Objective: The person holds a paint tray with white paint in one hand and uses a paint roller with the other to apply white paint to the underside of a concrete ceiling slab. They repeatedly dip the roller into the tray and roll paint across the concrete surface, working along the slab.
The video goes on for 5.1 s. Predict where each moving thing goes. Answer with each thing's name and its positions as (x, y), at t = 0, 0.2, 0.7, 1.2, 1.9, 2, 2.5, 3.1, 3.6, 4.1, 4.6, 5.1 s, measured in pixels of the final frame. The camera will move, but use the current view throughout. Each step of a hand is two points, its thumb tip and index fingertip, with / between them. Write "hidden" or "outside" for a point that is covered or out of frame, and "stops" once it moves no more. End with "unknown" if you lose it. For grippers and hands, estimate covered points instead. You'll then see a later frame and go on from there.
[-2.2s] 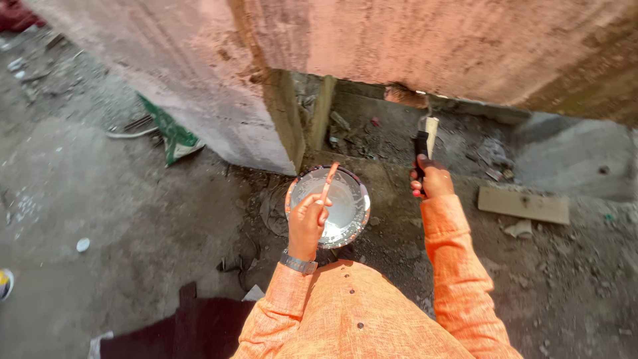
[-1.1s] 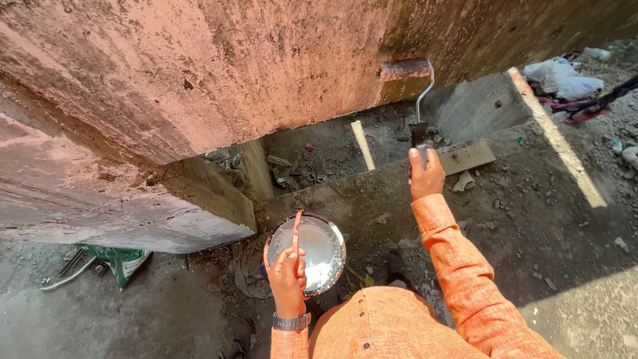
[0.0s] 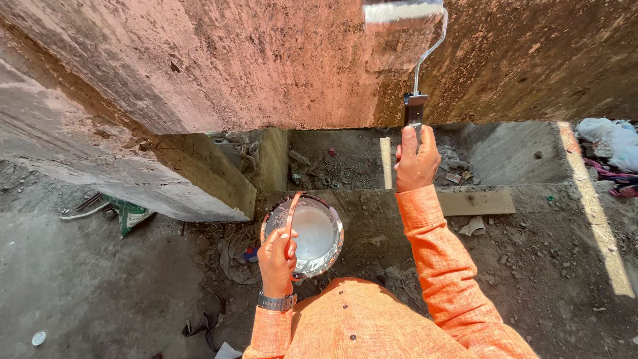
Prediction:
small paint bucket with orange handle: (303, 235) (300, 241) (296, 245) (302, 248) (298, 258) (298, 261) (287, 258) (270, 264) (269, 271) (279, 265) (283, 254) (276, 244)
paint roller with black handle: (416, 90) (416, 76) (423, 59) (415, 86) (413, 106) (410, 120) (371, 230) (304, 258) (296, 264) (311, 275) (333, 277) (336, 267)
left hand: (286, 234)/(295, 235) (284, 238)/(294, 239) (282, 243)/(292, 244) (285, 244)/(295, 246) (282, 256)/(293, 256) (282, 258)/(292, 258) (277, 258)/(288, 258) (267, 262)/(278, 264) (280, 272)/(290, 275) (275, 260)/(284, 263) (278, 242)/(287, 243) (267, 234)/(277, 236)
right hand: (405, 126)/(407, 133) (405, 115)/(407, 122) (410, 100)/(413, 110) (404, 125)/(409, 132) (404, 135)/(408, 145) (404, 149)/(406, 158) (399, 260)/(398, 265) (305, 267)/(320, 260) (300, 269)/(313, 267) (315, 276)/(329, 275) (351, 311)/(365, 297) (343, 307)/(353, 287)

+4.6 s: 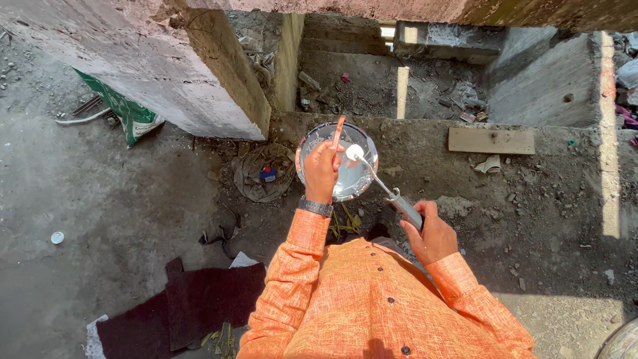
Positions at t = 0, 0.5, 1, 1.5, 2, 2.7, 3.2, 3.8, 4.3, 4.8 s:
small paint bucket with orange handle: (337, 162) (340, 147) (336, 146) (340, 142) (345, 138) (346, 142) (350, 143) (367, 134) (378, 127) (383, 124)
paint roller with black handle: (385, 189) (399, 177) (384, 172) (389, 169) (380, 173) (385, 173) (417, 170) (415, 166) (436, 143) (538, 16)
left hand: (332, 149)/(342, 151) (330, 136)/(341, 139) (329, 131)/(341, 135) (329, 131)/(341, 133) (331, 127)/(344, 130) (335, 131)/(348, 135) (343, 132)/(354, 135) (364, 123)/(375, 126) (370, 113)/(380, 117) (359, 124)/(371, 121)
right hand: (403, 222)/(418, 210) (405, 215)/(415, 197) (396, 206)/(405, 188) (395, 203)/(404, 187) (390, 205)/(399, 192) (392, 203)/(398, 206) (424, 202)/(430, 216) (419, 194)/(425, 207) (447, 179)/(442, 175) (512, 69)/(513, 64)

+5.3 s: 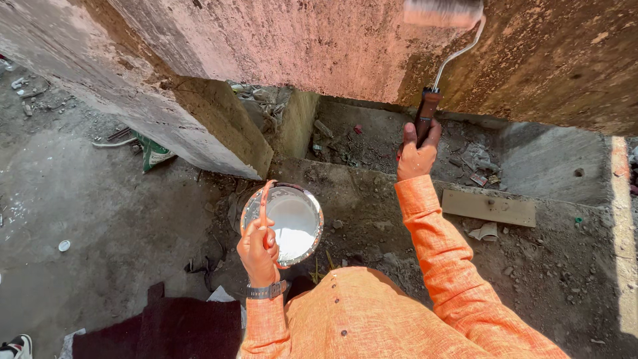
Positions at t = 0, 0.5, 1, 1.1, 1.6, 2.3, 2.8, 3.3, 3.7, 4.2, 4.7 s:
small paint bucket with orange handle: (283, 224) (250, 224) (252, 219) (252, 219) (239, 224) (234, 236) (225, 232) (229, 230) (230, 232) (231, 235) (236, 231)
paint roller with black handle: (435, 86) (462, 41) (417, 90) (424, 74) (422, 70) (416, 110) (421, 104) (418, 74) (394, 113) (456, 35) (461, 33)
left hand: (262, 226)/(271, 222) (233, 228)/(242, 223) (230, 221)/(241, 217) (230, 221)/(241, 217) (220, 224)/(231, 221) (213, 234)/(225, 232) (211, 232)/(221, 229) (213, 229)/(223, 226) (214, 230)/(225, 228) (215, 233)/(226, 231) (219, 229)/(231, 228)
right hand: (409, 124)/(419, 119) (425, 89)/(437, 82) (394, 121)/(404, 120) (398, 110)/(409, 108) (395, 106)/(407, 107) (396, 132)/(406, 135) (400, 127)/(415, 130) (394, 103)/(408, 107) (376, 132)/(392, 136) (428, 61)/(440, 65) (433, 68)/(443, 75)

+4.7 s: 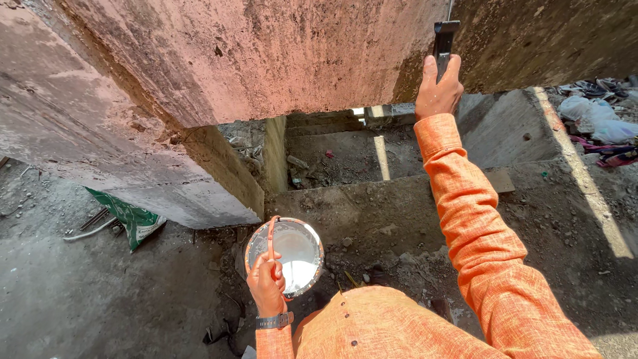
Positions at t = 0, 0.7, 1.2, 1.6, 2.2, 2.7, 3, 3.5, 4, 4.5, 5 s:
small paint bucket with orange handle: (285, 257) (285, 259) (286, 259) (288, 262) (287, 264) (296, 263) (302, 258) (328, 252) (333, 261) (323, 248) (333, 250)
paint roller with black handle: (447, 28) (433, 38) (422, 66) (414, 131) (417, 127) (424, 126) (421, 131) (413, 142) (395, 133) (423, 108) (425, 139)
left hand: (269, 260)/(279, 255) (269, 261)/(278, 256) (267, 262)/(277, 257) (267, 264)/(277, 260) (268, 265)/(277, 261) (277, 265)/(286, 261) (285, 262)/(294, 258) (304, 263)/(313, 257) (310, 279)/(319, 274) (302, 262)/(311, 258) (312, 261)/(320, 257)
right hand: (431, 60)/(439, 64) (419, 66)/(428, 70) (412, 92)/(422, 96) (408, 149)/(418, 153) (417, 142)/(422, 153) (423, 139)/(429, 148) (423, 145)/(425, 160) (413, 157)/(420, 167) (393, 151)/(395, 159) (418, 134)/(415, 144) (423, 152)/(424, 164)

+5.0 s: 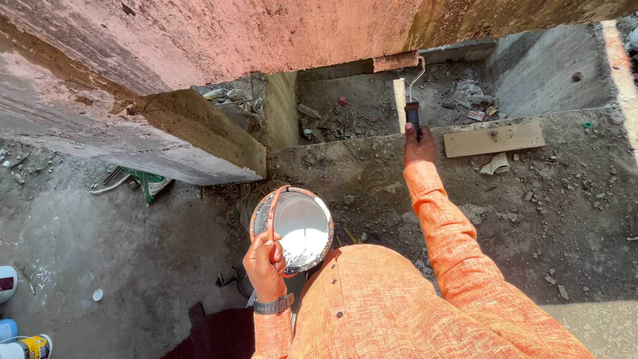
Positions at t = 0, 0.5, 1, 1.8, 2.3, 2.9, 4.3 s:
paint roller with black handle: (411, 101) (428, 76) (435, 64) (424, 90) (441, 61) (433, 81) (426, 84)
left hand: (269, 241)/(279, 237) (277, 244)/(287, 239) (278, 235)/(288, 231) stops
right hand: (407, 118)/(410, 130) (424, 109)/(422, 121) (433, 97)/(429, 112) (425, 113)/(426, 128) (440, 96)/(435, 112) (432, 104)/(430, 120) (423, 108)/(421, 125)

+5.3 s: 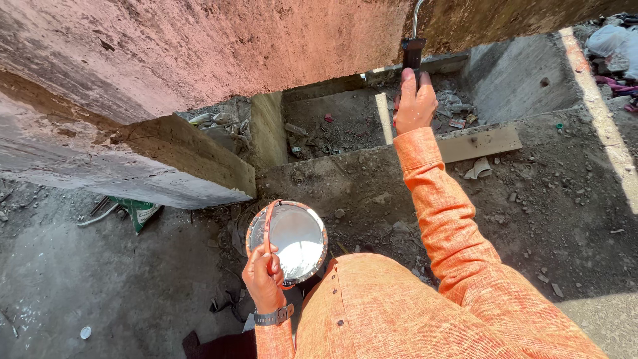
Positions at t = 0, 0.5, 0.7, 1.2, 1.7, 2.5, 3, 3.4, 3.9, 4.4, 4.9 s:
small paint bucket with orange handle: (287, 243) (286, 244) (284, 243) (286, 246) (285, 248) (286, 249) (281, 253) (274, 252) (281, 250) stops
paint roller with black handle: (414, 40) (400, 81) (411, 30) (412, 47) (415, 78) (430, 45) (406, 60) (403, 49) (410, 50) (416, 26) (417, 10)
left hand: (266, 253)/(275, 248) (263, 253)/(273, 249) (263, 254)/(272, 249) (265, 255)/(274, 250) (264, 258)/(273, 253) (264, 258)/(274, 252) (259, 265)/(268, 258) (255, 263)/(263, 256) (260, 259)/(269, 253) (266, 258)/(276, 253) (265, 262)/(275, 257)
right hand: (407, 75)/(403, 87) (398, 105)/(395, 118) (406, 66)/(406, 80) (409, 76)/(409, 87) (413, 103)/(412, 114) (425, 70)/(431, 78) (401, 86)/(400, 100) (399, 78)/(396, 91) (406, 74)/(406, 86) (411, 55)/(413, 58) (411, 34)/(412, 44)

